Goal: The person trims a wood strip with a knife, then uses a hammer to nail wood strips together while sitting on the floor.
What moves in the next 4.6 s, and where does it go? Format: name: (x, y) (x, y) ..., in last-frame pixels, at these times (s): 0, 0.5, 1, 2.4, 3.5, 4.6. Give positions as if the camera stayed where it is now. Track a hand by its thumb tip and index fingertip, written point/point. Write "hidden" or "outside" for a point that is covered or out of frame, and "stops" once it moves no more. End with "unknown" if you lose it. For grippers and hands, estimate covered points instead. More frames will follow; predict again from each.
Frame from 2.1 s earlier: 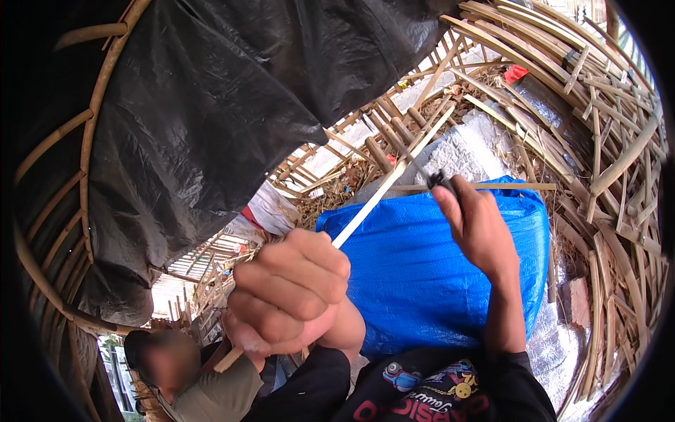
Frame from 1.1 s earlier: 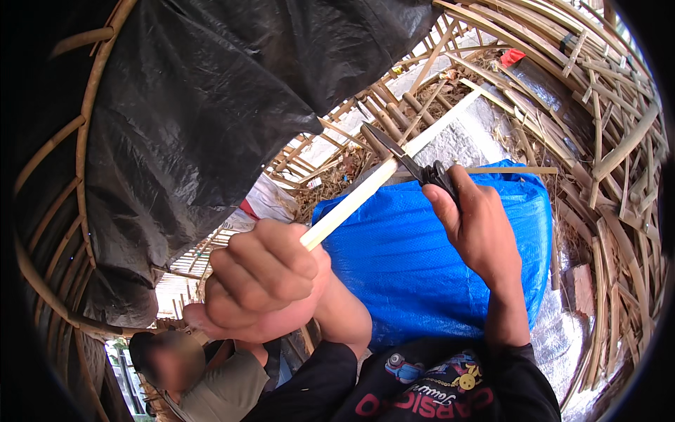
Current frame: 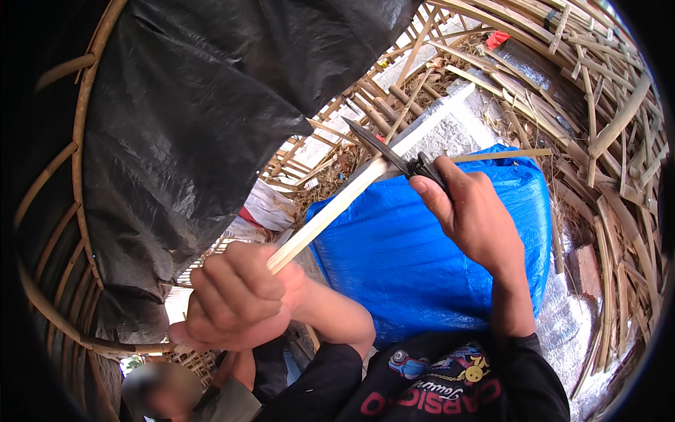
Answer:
black folding knife: (404, 166) (392, 158) (381, 166) (402, 144) (460, 109) (466, 110)
single pale bamboo strip: (350, 192) (329, 173) (328, 170) (335, 188) (338, 205) (334, 187)
left hand: (163, 328)/(237, 330) (150, 302)/(194, 310) (171, 287)/(202, 301) (191, 307)/(226, 320) (169, 358)/(196, 363) (173, 346)/(209, 353)
right hand: (418, 182)/(444, 185) (404, 173)/(429, 176) (392, 183)/(423, 180) (411, 164)/(438, 167) (458, 124)/(471, 136) (468, 119)/(478, 132)

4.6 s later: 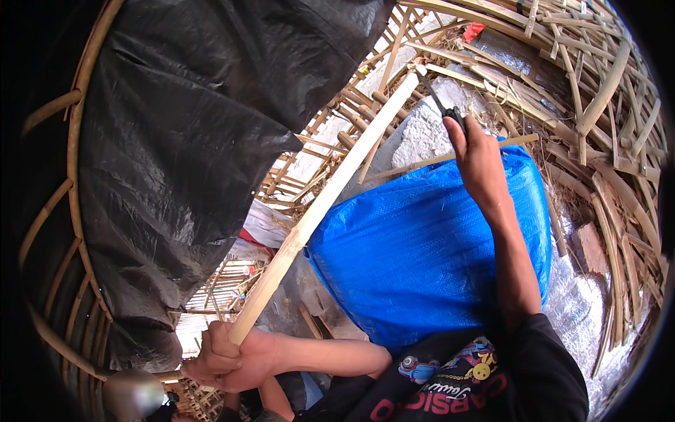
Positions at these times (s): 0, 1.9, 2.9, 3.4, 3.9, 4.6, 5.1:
black folding knife: (443, 110) (396, 171) (545, 153) (495, 238) (490, 248) stops
single pale bamboo strip: (322, 204) (374, 186) (298, 54) (288, 138) (416, 73) (531, 79) outside
L-shaped frame of joined bamboo strips: (445, 157) (445, 157) (445, 157) (445, 157) (445, 157) (466, 147) (441, 117)
left hand: (185, 372)/(221, 376) (222, 318)/(275, 319) (313, 52)/(326, 86) outside/(235, 34) (229, 24)/(275, 16) (388, 142)/(379, 150) (318, 101)/(319, 115)
right hand: (446, 119)/(458, 129) (396, 180)/(415, 179) (530, 159)/(542, 171) (496, 262)/(510, 241) (533, 168)/(540, 158) (551, 123)/(547, 132) (567, 89)/(552, 78)

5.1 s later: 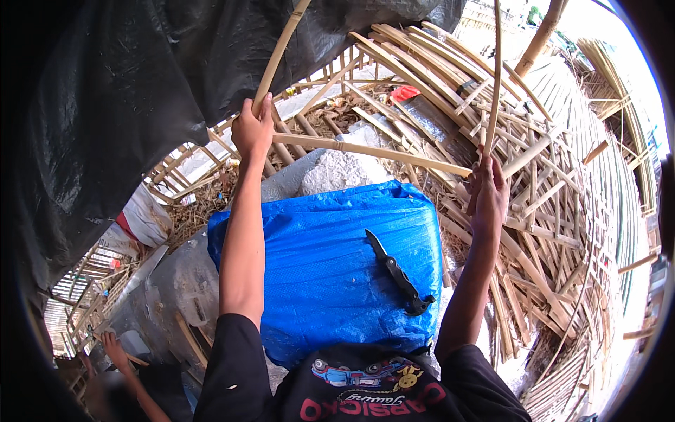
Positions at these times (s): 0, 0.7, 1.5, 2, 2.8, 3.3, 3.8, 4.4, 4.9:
single pale bamboo strip: (496, 79) (467, 97) (524, 180) (522, 146) (506, 143) (507, 133) (480, 156) (462, 167) (457, 154)
L-shaped frame of joined bamboo strips: (374, 152) (352, 179) (349, 186) (365, 192) (359, 199) (353, 197) (336, 197) (337, 202) (331, 201)
left hand: (270, 97)/(261, 111) (234, 109)/(235, 125) (226, 107)/(237, 123) (216, 108)/(227, 120) (220, 108)/(229, 121) (224, 109)/(232, 125) (229, 109)/(236, 129) (221, 118)/(226, 133) (205, 123)/(209, 142)
right hand: (490, 159)/(480, 149) (475, 175)/(466, 171) (511, 202)/(506, 194) (498, 204)/(500, 191) (491, 201)/(491, 188) (486, 201)/(490, 187) (472, 215)/(480, 193) (455, 216)/(461, 197) (445, 203)/(447, 188)

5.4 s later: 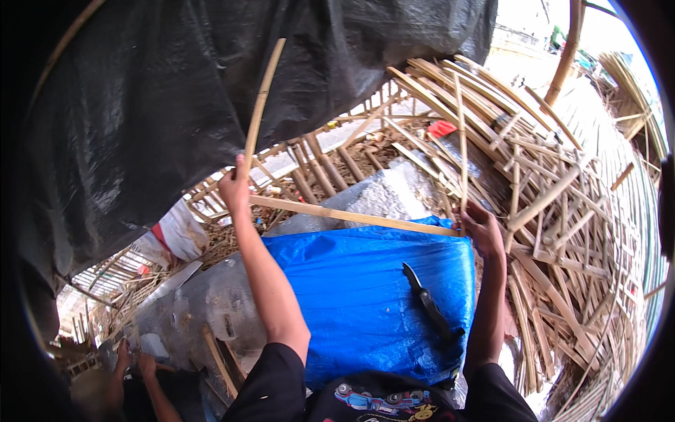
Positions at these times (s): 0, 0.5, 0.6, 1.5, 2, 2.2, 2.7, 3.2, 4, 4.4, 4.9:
single pale bamboo strip: (463, 153) (471, 156) (463, 156) (425, 131) (374, 134) (381, 135) (351, 144) (352, 152) (370, 161) (377, 150) (376, 153)
L-shaped frame of joined bamboo strips: (355, 217) (359, 218) (353, 222) (327, 218) (315, 223) (315, 230) (356, 227) (351, 227) (296, 208) (321, 218) (366, 230)
left hand: (241, 153)/(248, 172) (245, 153)/(253, 172) (241, 157)/(249, 174) (209, 183)/(218, 192) (208, 197)/(215, 210) (216, 214)/(221, 228) (219, 248)/(224, 259) (218, 253)/(225, 266) (198, 269)/(212, 281) (212, 261)/(224, 276) (222, 256)/(233, 264)
right hand: (463, 212)/(462, 200) (462, 216)/(459, 207) (458, 217)/(455, 207) (426, 192)/(425, 183) (395, 197)/(394, 184) (394, 196)/(394, 185) (386, 196)/(384, 189) (386, 191)/(385, 189) (385, 216)/(387, 206) (388, 200)/(390, 195) (387, 199)/(388, 193)

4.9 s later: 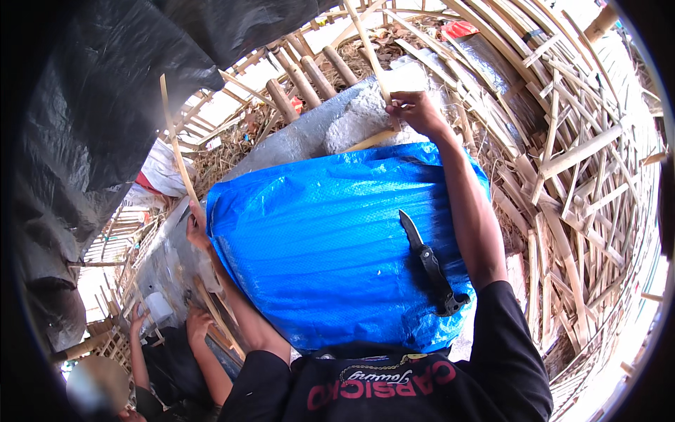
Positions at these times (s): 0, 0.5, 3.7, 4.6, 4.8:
single pale bamboo strip: (369, 51) (358, 52) (365, 67) (362, 54) (373, 9)
L-shaped frame of joined bamboo strips: (361, 146) (361, 145) (234, 181) (275, 156) (294, 142)
left hand: (193, 203)/(208, 207) (200, 199)/(209, 209) (118, 95)/(173, 45) (364, 132)/(339, 148) (371, 129)/(350, 138)
right hand: (385, 110)/(387, 101) (385, 111)/(387, 108) (384, 105)/(384, 101) (393, 109)/(393, 103) (405, 96)/(405, 91)

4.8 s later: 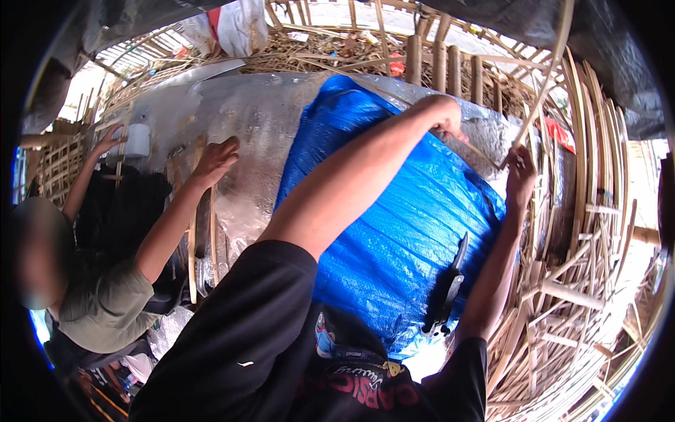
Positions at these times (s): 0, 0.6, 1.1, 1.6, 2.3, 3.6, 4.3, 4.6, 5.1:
single pale bamboo strip: (548, 82) (552, 107) (529, 95) (514, 82) (511, 84) (491, 83) (481, 88) (481, 88) (486, 103)
L-shaped frame of joined bamboo strips: (399, 100) (317, 83) (300, 92) (299, 94) (322, 92) (299, 137) (295, 139) (296, 140) (283, 136)
left hand: (469, 150)/(443, 139) (449, 152)/(440, 132) (434, 140)/(436, 134) (441, 142)/(437, 134) (448, 144)/(449, 137) (443, 158)/(440, 157) (445, 156)/(444, 156) (443, 159)/(442, 158) (445, 150)/(445, 138)
right hand: (512, 153)/(513, 149) (515, 154)/(514, 151) (498, 163)/(503, 151) (490, 154)/(492, 146) (497, 155)/(503, 151) (496, 159)/(497, 152) (494, 160)/(494, 153) (493, 160)/(494, 153) (496, 164)/(494, 157)

